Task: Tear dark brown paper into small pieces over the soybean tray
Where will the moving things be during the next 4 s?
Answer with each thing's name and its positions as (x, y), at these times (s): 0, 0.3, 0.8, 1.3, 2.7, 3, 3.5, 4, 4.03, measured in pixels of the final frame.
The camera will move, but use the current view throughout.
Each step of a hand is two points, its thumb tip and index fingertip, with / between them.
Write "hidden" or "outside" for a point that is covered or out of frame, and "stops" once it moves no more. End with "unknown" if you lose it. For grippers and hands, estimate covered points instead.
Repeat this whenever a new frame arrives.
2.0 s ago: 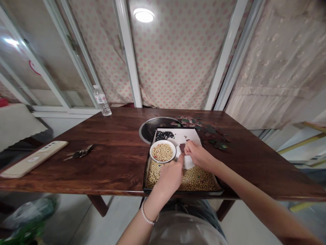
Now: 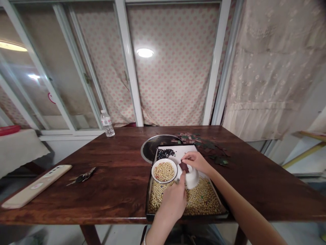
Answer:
dark brown paper strip: hidden (188, 158) (184, 149) (180, 157) (173, 180) (177, 179) (179, 179) (177, 183) (175, 182)
left hand: (182, 191)/(184, 171) (185, 195)/(187, 173) (185, 196)/(189, 176) (180, 181)/(182, 174) (172, 181)/(172, 188) (175, 182)/(175, 189) (175, 187)/(177, 188) (173, 185)/(174, 192) (170, 185)/(171, 191)
right hand: (183, 161)/(182, 162) (189, 153)/(188, 151) (189, 152)/(188, 150) (186, 157)/(184, 155) (194, 199)/(191, 203) (192, 195)/(190, 198) (184, 192)/(180, 194) (186, 184)/(184, 187) (185, 183)/(183, 186)

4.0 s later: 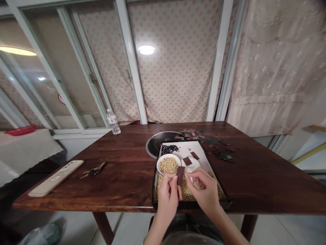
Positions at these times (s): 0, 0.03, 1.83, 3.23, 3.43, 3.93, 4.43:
dark brown paper strip: (180, 175) (178, 174) (180, 173) (162, 168) (163, 169) (169, 171) (172, 172)
left hand: (176, 177)/(177, 184) (174, 177)/(175, 183) (175, 180)/(179, 179) (161, 170)/(163, 175) (163, 170)/(164, 175) (168, 172)/(169, 177) (170, 174)/(172, 180)

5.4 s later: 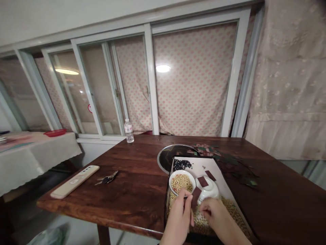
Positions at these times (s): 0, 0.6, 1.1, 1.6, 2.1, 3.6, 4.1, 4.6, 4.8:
dark brown paper strip: (196, 197) (188, 191) (190, 192) (187, 192) (189, 195) (181, 191) (176, 190) (181, 189) (183, 190)
left hand: (191, 196)/(193, 202) (186, 193)/(188, 199) (188, 194)/(189, 199) (186, 192)/(187, 198) (186, 194)/(189, 199) (179, 193)/(181, 192) (175, 191)/(176, 191) (180, 192)/(181, 190) (181, 195)/(183, 191)
right hand: (206, 210)/(202, 213) (208, 210)/(204, 213) (196, 206)/(190, 205) (197, 196)/(192, 196) (202, 219)/(196, 214) (200, 192)/(203, 202) (198, 212)/(196, 215) (200, 208)/(197, 212) (196, 201)/(193, 204)

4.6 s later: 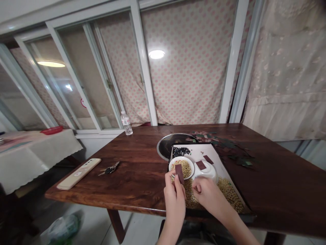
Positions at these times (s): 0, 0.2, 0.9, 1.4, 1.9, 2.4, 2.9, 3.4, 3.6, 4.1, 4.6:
dark brown paper strip: (179, 174) (181, 174) (183, 174) (176, 172) (180, 172) (183, 172) (185, 172) (188, 173) (188, 173) (193, 176) (192, 176)
left hand: (178, 176)/(179, 174) (179, 178)/(181, 175) (180, 177)/(181, 175) (176, 174)/(177, 173) (179, 175)/(180, 176) (182, 175)/(184, 176) (184, 175)/(186, 177) (186, 176)/(189, 179) (187, 176)/(190, 178) (190, 178)/(193, 180) (188, 178)/(191, 182)
right hand: (197, 188)/(195, 192) (193, 182)/(191, 185) (195, 170)/(192, 170) (198, 188)/(196, 190) (198, 187)/(195, 188) (195, 179)/(191, 179) (193, 183)/(185, 181) (193, 181)/(189, 183) (193, 181)/(188, 182) (196, 177)/(193, 178) (194, 181)/(192, 184)

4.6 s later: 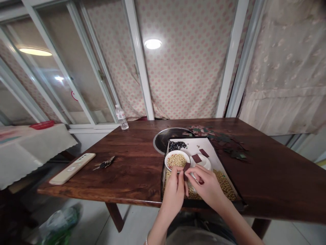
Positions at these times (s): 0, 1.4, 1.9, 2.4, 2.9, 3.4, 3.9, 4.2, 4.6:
right hand: (189, 174)/(187, 177) (195, 170)/(191, 171) (189, 177)/(187, 180) (189, 176)/(187, 178) (192, 174)/(190, 173) (191, 175)/(189, 176) (188, 180)/(186, 182) (190, 175)/(188, 176) (198, 168)/(196, 167)

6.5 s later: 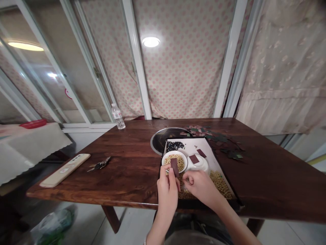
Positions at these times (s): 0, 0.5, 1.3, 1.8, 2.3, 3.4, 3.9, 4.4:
dark brown paper strip: (175, 167) (187, 170) (187, 172) (187, 172) (185, 170) (188, 174) (186, 173) (171, 168)
left hand: (173, 169)/(175, 170) (184, 175)/(186, 175) (184, 178)/(187, 176) (184, 178)/(188, 177) (181, 177)/(185, 175) (183, 179)/(187, 180) (182, 178)/(185, 180) (170, 170)/(173, 174)
right hand: (188, 181)/(185, 184) (190, 173)/(188, 173) (193, 173)/(190, 171) (192, 172)/(190, 172) (189, 178)/(186, 180) (192, 176)/(189, 175) (187, 181)/(185, 183) (187, 172)/(185, 173)

